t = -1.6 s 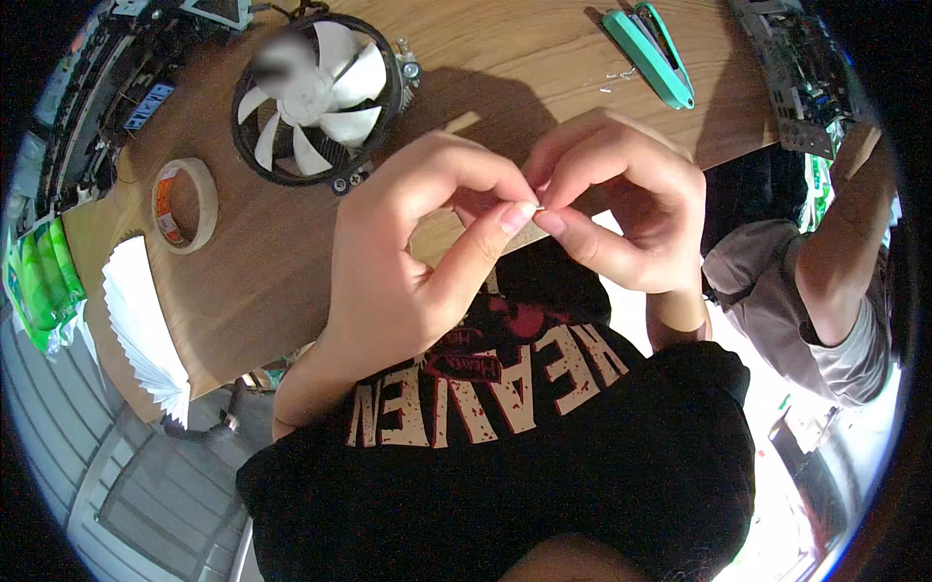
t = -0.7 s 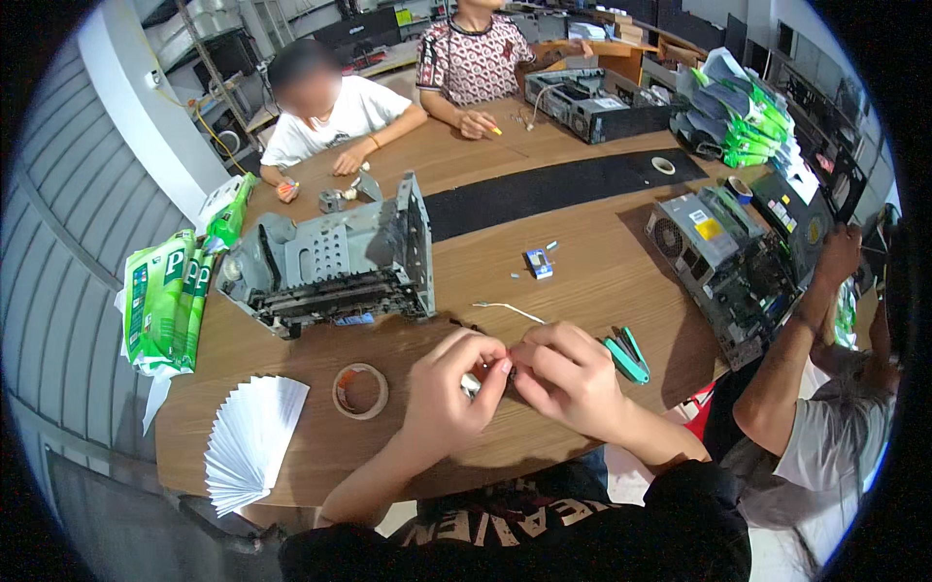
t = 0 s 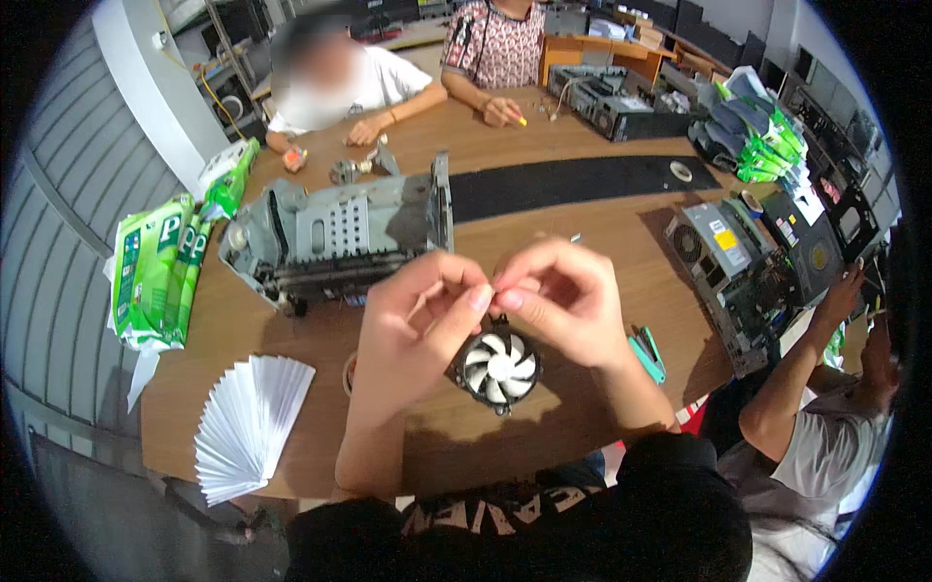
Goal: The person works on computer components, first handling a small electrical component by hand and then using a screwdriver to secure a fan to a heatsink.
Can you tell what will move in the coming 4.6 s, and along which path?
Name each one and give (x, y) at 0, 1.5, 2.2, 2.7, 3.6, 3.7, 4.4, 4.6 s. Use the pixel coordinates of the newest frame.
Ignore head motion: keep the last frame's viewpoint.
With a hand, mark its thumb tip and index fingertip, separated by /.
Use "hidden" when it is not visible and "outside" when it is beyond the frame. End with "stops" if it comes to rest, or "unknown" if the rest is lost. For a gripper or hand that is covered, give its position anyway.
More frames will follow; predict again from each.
small thin metal wire piece: (494, 290) (496, 280) (506, 273) (507, 273) (510, 274) (510, 274) (506, 285) (502, 286)
left hand: (486, 293)/(486, 290) (482, 271)/(486, 274) (496, 277)/(504, 279) (507, 286)/(508, 286) (491, 281)/(486, 272) (494, 284)/(488, 274) (499, 288)/(494, 276) (490, 283)/(485, 273)
right hand: (508, 301)/(500, 284) (503, 290)/(516, 261) (515, 280)/(516, 266) (525, 285)/(535, 272) (522, 282)/(520, 263) (522, 279)/(520, 262) (518, 288)/(515, 276) (507, 297)/(514, 263)

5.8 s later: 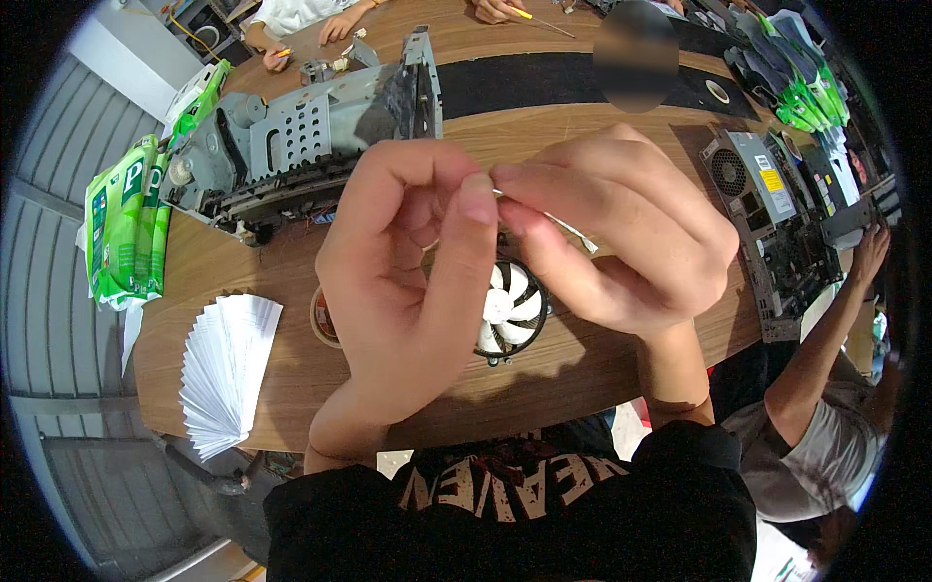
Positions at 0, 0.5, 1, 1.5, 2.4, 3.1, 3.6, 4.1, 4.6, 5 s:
small thin metal wire piece: (497, 192) hidden hidden hidden hidden hidden hidden hidden hidden (379, 227)
left hand: (482, 199)/(474, 177) (373, 201)/(370, 200) (362, 191)/(350, 194) (342, 193)/(333, 191) (357, 200)/(343, 188) (325, 203)/(326, 200) (327, 204)/(333, 201) (317, 200)/(324, 201) (291, 212)/(306, 197) (362, 229)/(361, 208)
right hand: (522, 205)/(529, 173) (400, 229)/(410, 219) (380, 228)/(384, 223) (383, 231)/(395, 232) (388, 238)/(397, 235) (376, 240)/(390, 226) (383, 250)/(391, 221) (373, 258)/(376, 216) (366, 258)/(358, 226) (412, 231)/(404, 213)

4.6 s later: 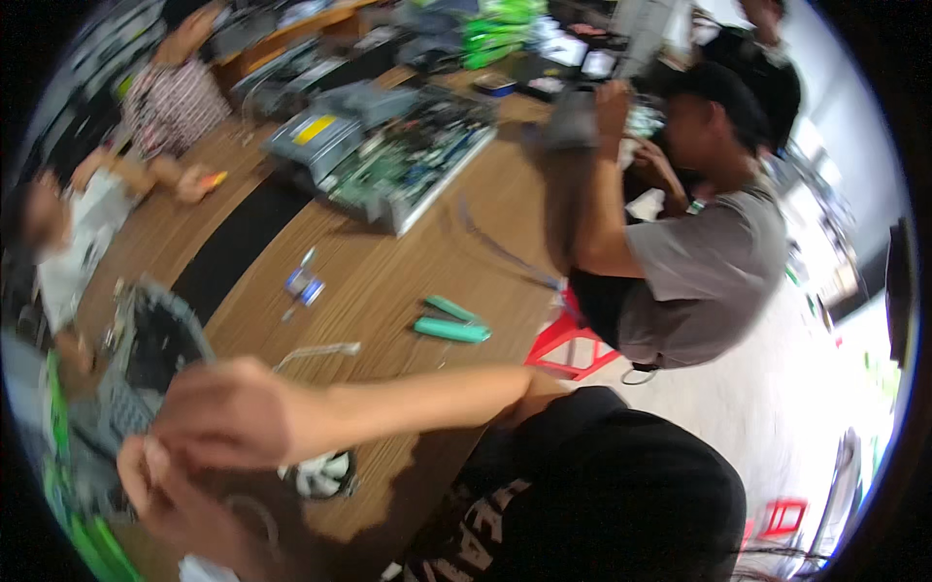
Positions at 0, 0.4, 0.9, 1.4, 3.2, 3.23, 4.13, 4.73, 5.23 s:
small thin metal wire piece: hidden (179, 432) (194, 425) (204, 432) (215, 445) (215, 445) (210, 441) stops
left hand: (144, 447)/(150, 428) (171, 440)/(165, 425) (174, 435)/(183, 414) (185, 440)/(202, 422) (215, 457)/(211, 454) (215, 457)/(210, 452) (215, 457)/(208, 451) (216, 456)/(209, 449) (214, 444)/(207, 449)
right hand: (191, 456)/(172, 438) (197, 423)/(182, 416) (205, 410)/(192, 406) (208, 424)/(206, 419) (221, 430)/(205, 425) (221, 430)/(205, 425) (221, 430)/(207, 426) (223, 423)/(208, 421) (221, 431)/(214, 419)

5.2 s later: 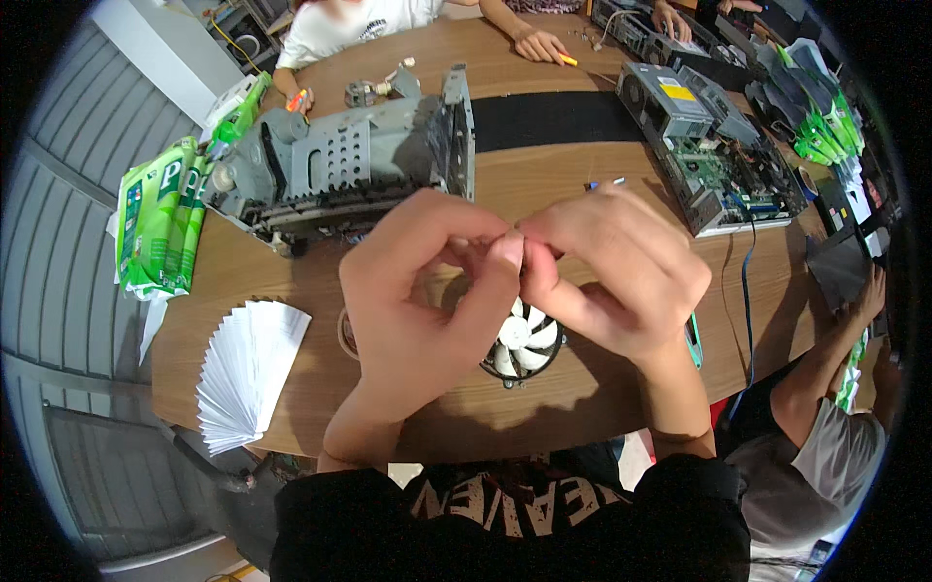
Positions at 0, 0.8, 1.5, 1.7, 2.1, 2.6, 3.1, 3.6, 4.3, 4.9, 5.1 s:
small thin metal wire piece: (520, 231) hidden hidden hidden hidden (507, 222) (497, 223) (501, 232) (508, 233) hidden hidden
left hand: (507, 243)/(500, 242) (493, 237)/(492, 238) (495, 236)/(495, 233) (496, 237)/(496, 236) (496, 235)/(496, 234) (490, 233)/(486, 231) (486, 234)/(482, 232) (490, 237)/(489, 245) (496, 236)/(495, 239) (498, 239)/(495, 237) (502, 243)/(498, 240)
right hand: (533, 239)/(550, 225) (518, 254)/(537, 224) (524, 240)/(534, 231) (523, 242)/(536, 231) (528, 243)/(530, 228) (527, 236)/(530, 221) (523, 238)/(526, 226) (515, 249)/(527, 234) (529, 247)/(535, 236) stops

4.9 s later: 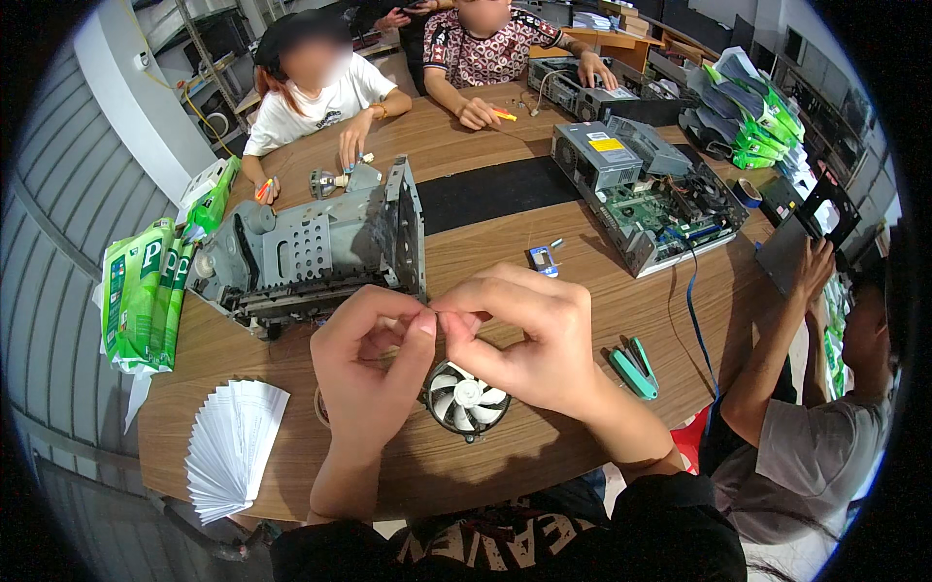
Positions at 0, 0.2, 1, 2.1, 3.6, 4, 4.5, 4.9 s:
small thin metal wire piece: hidden hidden hidden (456, 315) (465, 327) stops
left hand: (427, 319)/(424, 318) (430, 322)/(427, 320) (429, 326)/(428, 320) (432, 333)/(441, 313) (439, 337)/(440, 326) (445, 347)/(444, 336) (444, 354)/(444, 342) (439, 347)/(440, 336)
right hand: (449, 322)/(454, 312) (447, 323)/(454, 314) (451, 324)/(460, 314) (472, 313)/(468, 294) (465, 324)/(477, 308) (470, 332)/(474, 321) (462, 340)/(474, 325) (469, 334)/(478, 312)

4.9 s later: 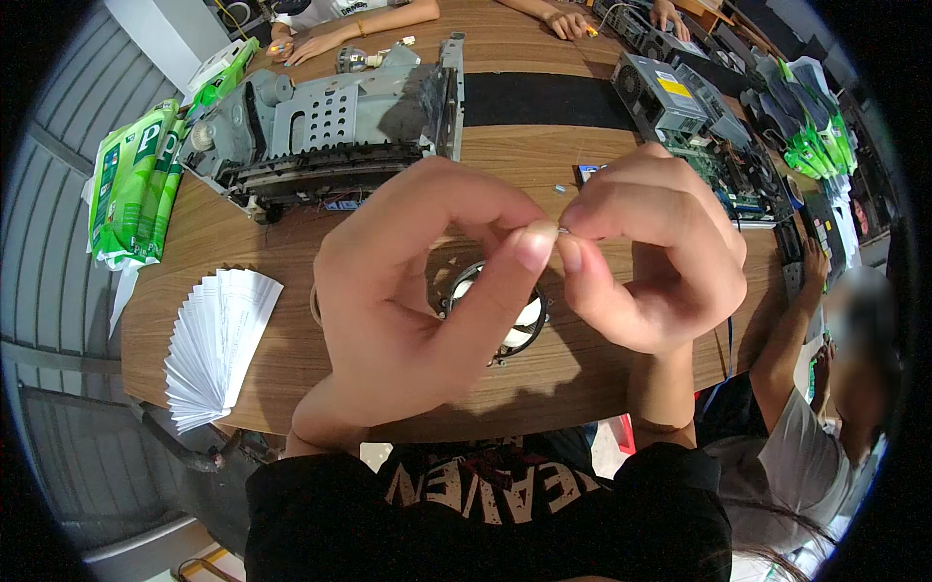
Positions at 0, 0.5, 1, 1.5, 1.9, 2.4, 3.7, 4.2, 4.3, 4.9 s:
small thin metal wire piece: (562, 230) (551, 238) (548, 239) (551, 229) (577, 200) (590, 190) (578, 227) (569, 233) (576, 237) (576, 219)
left hand: (523, 241)/(527, 226) (521, 242)/(517, 231) (521, 250)/(523, 240) (523, 235)/(524, 224) (518, 224)/(542, 190) (523, 213)/(537, 157) (552, 234)/(558, 224) (549, 236)/(558, 222) (551, 241)/(561, 226) (549, 235)/(553, 217)
right hand: (565, 232)/(593, 203) (552, 240)/(571, 215) (561, 249)/(571, 229) (551, 236)/(576, 210) (585, 208)/(602, 182) (612, 197)/(618, 174) (587, 235)/(594, 207) (578, 237)/(587, 216) (577, 246)/(587, 225) (589, 229)/(597, 199)

